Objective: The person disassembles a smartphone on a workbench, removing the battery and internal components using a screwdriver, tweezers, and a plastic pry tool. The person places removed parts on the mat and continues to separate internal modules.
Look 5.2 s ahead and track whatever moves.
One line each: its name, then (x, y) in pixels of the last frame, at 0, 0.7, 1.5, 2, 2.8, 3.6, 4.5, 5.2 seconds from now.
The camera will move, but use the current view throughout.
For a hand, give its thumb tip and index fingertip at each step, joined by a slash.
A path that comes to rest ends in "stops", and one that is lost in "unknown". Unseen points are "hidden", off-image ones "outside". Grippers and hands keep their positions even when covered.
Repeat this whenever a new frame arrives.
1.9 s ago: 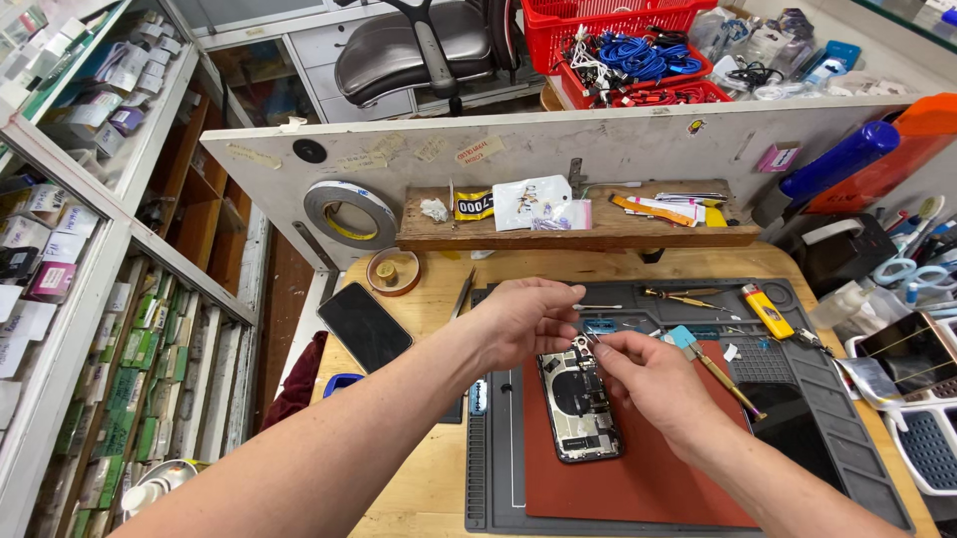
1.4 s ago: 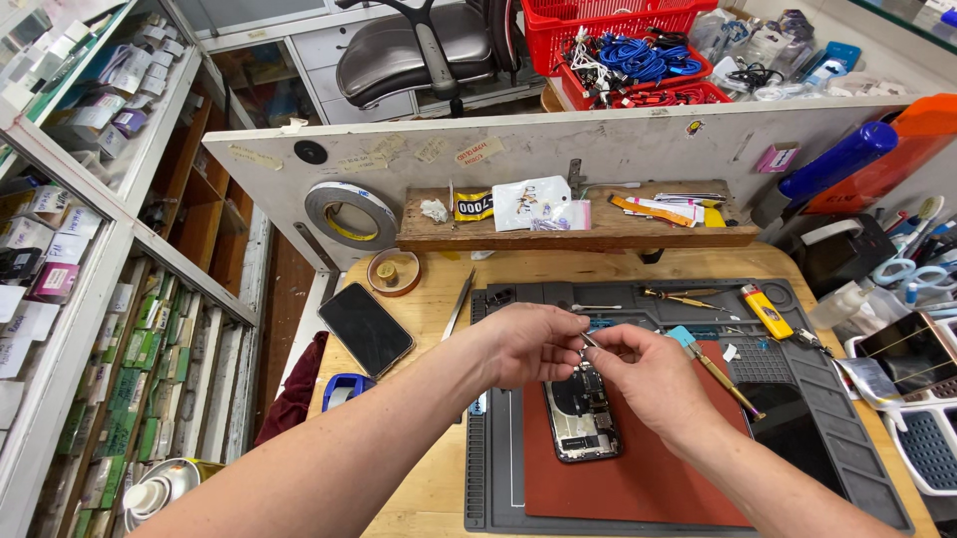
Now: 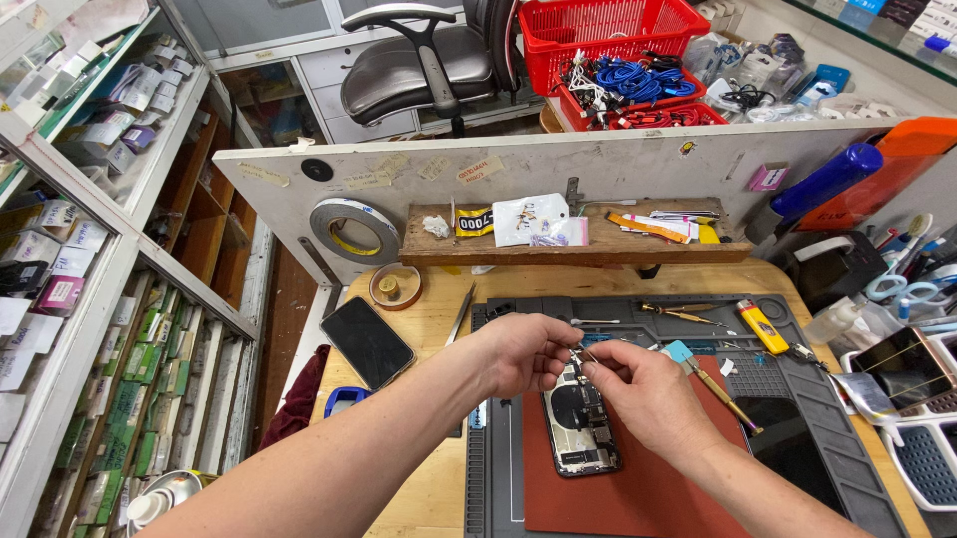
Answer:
curved metal tweezers: (592, 357) (583, 353) (586, 348) (585, 347) hidden (616, 361) (620, 390) (632, 376)
left hand: (577, 332)/(569, 347) (579, 325)/(568, 343) (580, 337)/(577, 335) (577, 333)/(574, 336) (570, 367)/(553, 374) (508, 350)/(506, 355) (545, 376)/(548, 391) (547, 380)/(552, 381)
right hand: (587, 369)/(584, 358) (583, 364)/(578, 366) (592, 350)/(590, 368) (588, 350)/(586, 364) (573, 383)/(575, 392) (610, 369)/(610, 382) (618, 393)/(611, 407) (610, 384)/(607, 381)

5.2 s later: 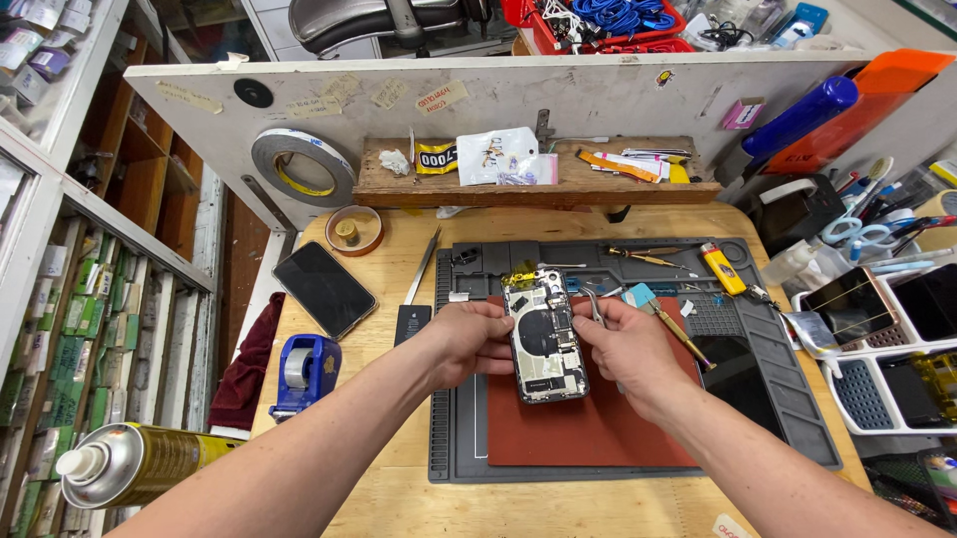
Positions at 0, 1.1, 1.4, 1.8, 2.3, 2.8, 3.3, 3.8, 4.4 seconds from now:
curved metal tweezers: (597, 314) (602, 335) (607, 337) (607, 338) (607, 338) (603, 327) (610, 330) stops
right hand: (575, 322)/(571, 320) (578, 342)/(577, 340) (581, 343)/(580, 340) (582, 341)/(580, 338) (581, 341)/(579, 339) (583, 334)/(579, 331) stops

